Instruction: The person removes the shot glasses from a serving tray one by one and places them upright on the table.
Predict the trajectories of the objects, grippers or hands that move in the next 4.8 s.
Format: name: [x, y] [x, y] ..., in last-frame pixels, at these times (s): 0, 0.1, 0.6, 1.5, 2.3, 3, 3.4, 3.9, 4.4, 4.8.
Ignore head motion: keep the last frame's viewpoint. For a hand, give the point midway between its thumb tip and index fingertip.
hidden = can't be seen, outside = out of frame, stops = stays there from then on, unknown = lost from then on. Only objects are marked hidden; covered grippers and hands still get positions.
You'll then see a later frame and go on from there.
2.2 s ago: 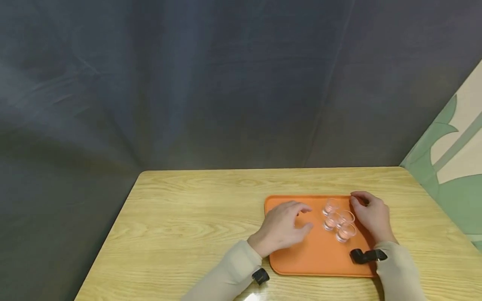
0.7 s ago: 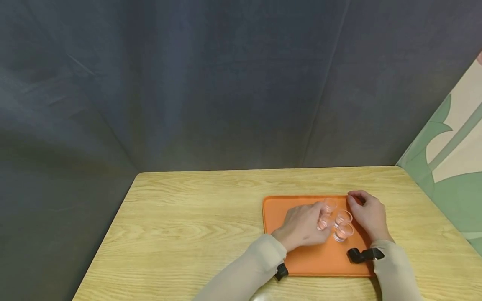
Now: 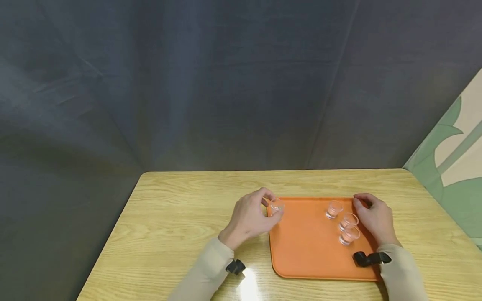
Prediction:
clear shot glass: [276, 207] [263, 203] [220, 202] [200, 204] stops
left hand: [285, 206] [272, 202] [229, 199] [206, 200] [241, 190] [300, 212] [330, 224] [359, 232] stops

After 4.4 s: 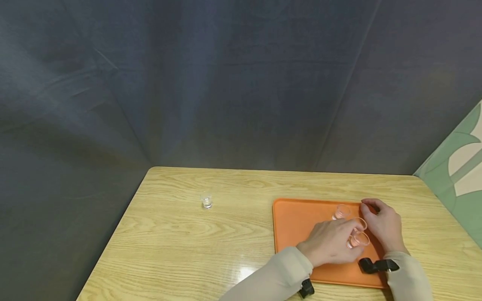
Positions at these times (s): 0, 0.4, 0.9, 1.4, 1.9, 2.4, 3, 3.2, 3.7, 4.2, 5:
clear shot glass: [359, 240] [355, 241] [336, 238] [304, 220] [263, 205] [234, 198] [222, 201] stops
left hand: [369, 240] [368, 240] [348, 238] [314, 218] [271, 204] [242, 194] [230, 197] [228, 197] [229, 193] [259, 194] [318, 214]

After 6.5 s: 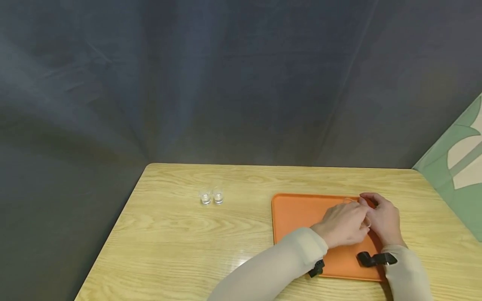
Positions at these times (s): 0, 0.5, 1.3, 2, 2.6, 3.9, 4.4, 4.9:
clear shot glass: hidden [357, 228] [294, 216] [224, 204] [193, 202] hidden [191, 207] [191, 207]
left hand: [374, 227] [371, 232] [308, 218] [235, 205] [203, 203] [218, 192] [255, 192] [295, 195]

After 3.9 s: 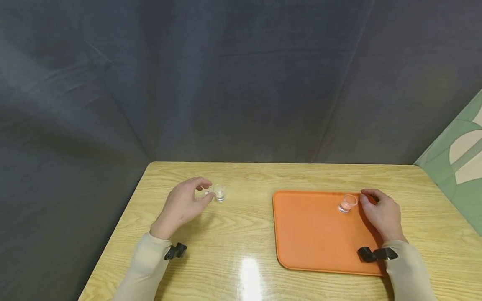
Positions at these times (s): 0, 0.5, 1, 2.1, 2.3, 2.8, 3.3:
clear shot glass: [347, 203] [347, 203] [347, 203] [347, 203] [348, 201] [344, 200] [315, 198]
left hand: [219, 190] [255, 190] [295, 192] [356, 195] [358, 197] [357, 200] [326, 199]

